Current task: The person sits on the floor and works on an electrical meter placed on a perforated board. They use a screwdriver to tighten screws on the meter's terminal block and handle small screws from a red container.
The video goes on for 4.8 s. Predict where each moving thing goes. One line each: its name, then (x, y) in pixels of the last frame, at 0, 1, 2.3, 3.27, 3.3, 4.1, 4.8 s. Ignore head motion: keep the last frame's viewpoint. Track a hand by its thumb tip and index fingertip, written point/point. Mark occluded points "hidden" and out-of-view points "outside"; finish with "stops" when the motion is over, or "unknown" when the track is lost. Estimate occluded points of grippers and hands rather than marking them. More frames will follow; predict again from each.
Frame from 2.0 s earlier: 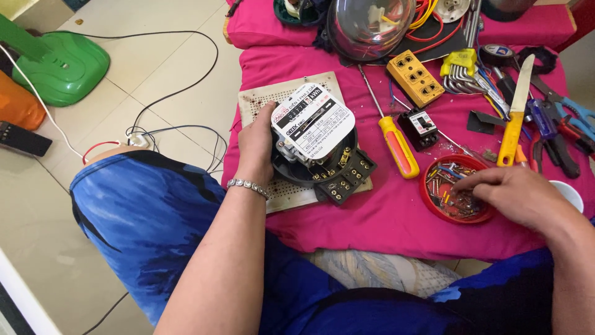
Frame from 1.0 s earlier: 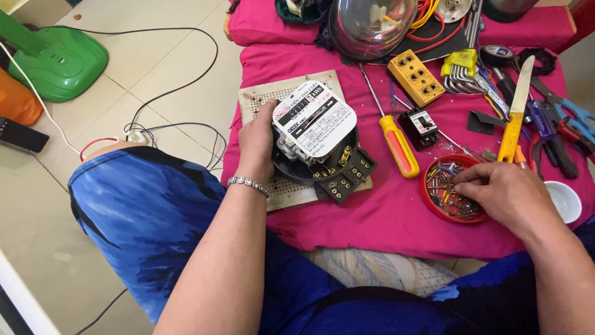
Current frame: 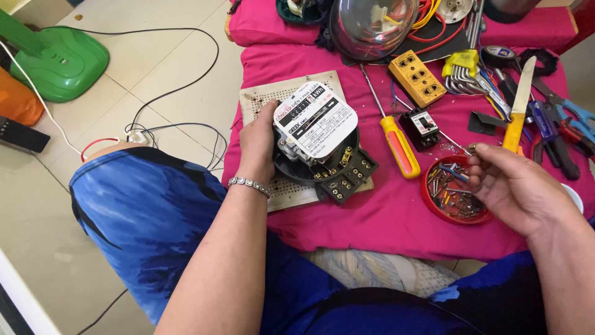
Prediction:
electric meter with white faceplate: (319, 140) (319, 141) (329, 144) (340, 145) (340, 146) (351, 167) (351, 177)
left hand: (270, 103)/(279, 117) (270, 105)/(281, 119) (277, 97)/(290, 116) (296, 97)/(301, 115) (296, 97)/(300, 115) (314, 106)/(314, 117) (318, 118)/(318, 129)
right hand: (485, 148)/(472, 150) (446, 156)/(441, 151) (385, 97)/(380, 93) (361, 102)/(363, 98) (361, 102)/(364, 98) (367, 107)/(371, 105) (373, 116)/(376, 110)

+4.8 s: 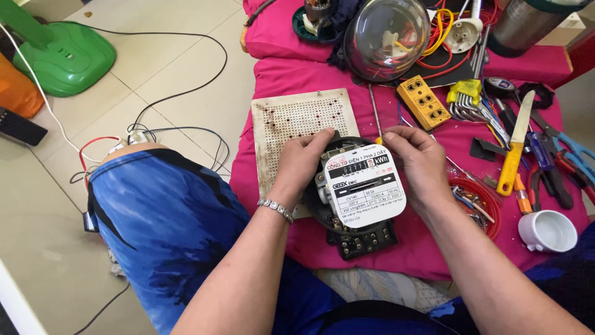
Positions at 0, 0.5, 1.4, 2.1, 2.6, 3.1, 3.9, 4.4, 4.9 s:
long red-handled screwdriver: (461, 171) (458, 163) (455, 153) (379, 124) (346, 119) (346, 119) (348, 122) (425, 145) (412, 163)
right hand: (386, 135)/(388, 129) (413, 137)/(416, 132) (463, 163)/(466, 161) (371, 134)/(374, 125) (339, 133)/(342, 122) (341, 134)/(343, 123) (339, 136)/(344, 127) (427, 154)/(421, 149) (416, 170)/(412, 161)

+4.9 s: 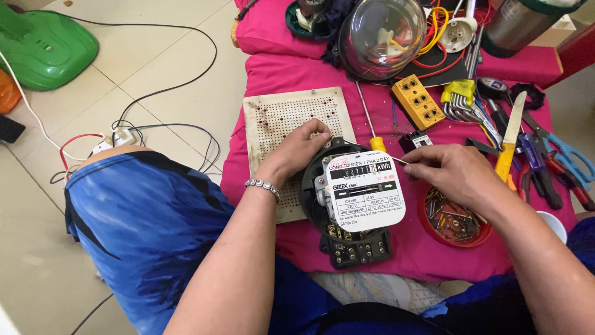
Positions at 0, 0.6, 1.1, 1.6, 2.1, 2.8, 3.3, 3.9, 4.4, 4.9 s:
electric meter with white faceplate: (360, 200) (360, 199) (360, 199) (360, 199) (354, 200) (359, 208) (346, 172) (338, 171) (350, 196) (356, 198)
long red-handled screwdriver: (407, 164) (406, 164) (409, 162) (404, 160) (437, 166) (459, 174) (468, 168) (447, 173) (449, 203) (477, 136)
small metal screw: hidden hidden hidden (330, 133) (346, 119) (369, 119) (391, 88) (365, 87) (370, 136) (365, 127)
left hand: (327, 136)/(329, 140) (327, 136)/(329, 142) (328, 137)/(329, 142) (328, 139)/(331, 140) (326, 134)/(329, 152) (342, 154)/(339, 159) (327, 110)/(324, 105) (321, 109)/(322, 118) (340, 144)/(339, 155) (333, 141)/(339, 150)
right hand: (411, 171)/(407, 162) (410, 171)/(407, 163) (411, 168)/(407, 159) (409, 168)/(405, 159) (441, 177)/(433, 169) (471, 183)/(458, 174) (477, 173)/(464, 164) (457, 182)/(438, 171) (456, 199)/(431, 181) (481, 156)/(463, 125)

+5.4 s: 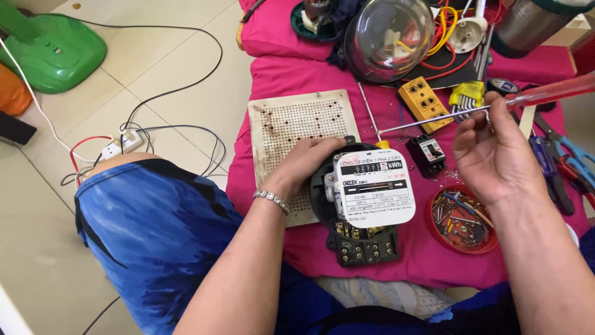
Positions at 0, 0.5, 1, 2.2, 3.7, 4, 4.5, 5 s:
long red-handled screwdriver: (493, 106) (476, 100) (437, 104) (410, 114) (412, 113) (411, 113) (414, 117) (417, 116)
right hand: (500, 102)/(492, 98) (495, 90)/(484, 88) (430, 106)/(426, 98) (394, 131)/(390, 116) (384, 139)/(377, 132) (384, 136)/(382, 127) (385, 141)/(387, 133) (385, 139)/(383, 133)

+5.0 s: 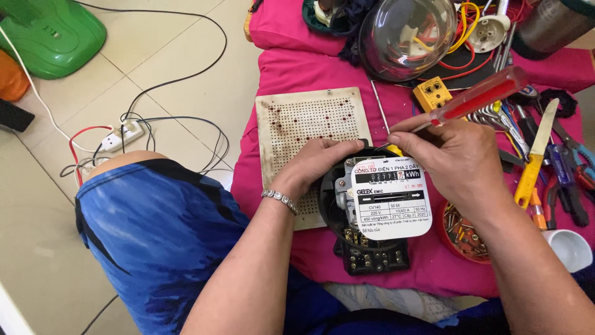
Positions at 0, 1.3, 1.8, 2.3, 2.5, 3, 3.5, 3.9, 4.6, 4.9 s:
long red-handled screwdriver: (436, 118) (538, 116) (470, 135) (425, 165) (428, 162) (383, 102) (383, 95) (480, 82) (474, 97) (473, 99)
left hand: (358, 147)/(356, 163) (358, 144)/(354, 163) (357, 148)/(354, 154) (356, 145)/(350, 159) (353, 138)/(348, 156) (369, 128)/(369, 125) (351, 114)/(350, 113) (344, 126)/(349, 125) (345, 127)/(349, 125) (346, 131)/(350, 127)
right hand: (399, 141)/(397, 135) (513, 119)/(519, 111) (463, 158)/(456, 153) (424, 180)/(429, 181) (422, 176)/(427, 171) (375, 127)/(377, 118) (374, 112)/(376, 113) (469, 78)/(457, 84) (445, 97)/(441, 96) (445, 99)/(439, 99)

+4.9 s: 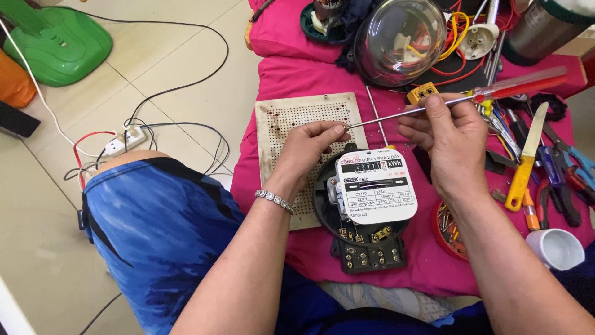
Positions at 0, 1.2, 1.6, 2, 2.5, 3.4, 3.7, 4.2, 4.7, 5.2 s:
electric meter with white faceplate: (370, 200) (370, 200) (370, 200) (370, 200) (370, 201) (372, 210) (375, 212) stops
long red-handled screwdriver: (460, 100) (449, 114) (454, 114) (477, 106) (483, 114) (506, 125) (503, 129) (467, 137) (449, 138) (437, 139)
small metal screw: (347, 128) (342, 125) (343, 122) (357, 119) (362, 126) (370, 142) (372, 156) hidden hidden hidden
left hand: (341, 131)/(346, 128) (338, 130)/(342, 123) (340, 133)/(340, 122) (335, 148)/(328, 168) (341, 147)/(329, 161) (340, 167)/(340, 152) (339, 167)/(349, 168) (343, 159)/(347, 173) (343, 160)/(355, 160) (344, 160)/(355, 160)
right hand: (434, 100)/(429, 100) (423, 116)/(421, 105) (431, 114)/(429, 105) (450, 106)/(450, 98) (458, 114)/(457, 107) (473, 127)/(470, 120) (458, 137)/(454, 126) (421, 151)/(417, 143) (409, 152)/(405, 144) (398, 157)/(395, 149)

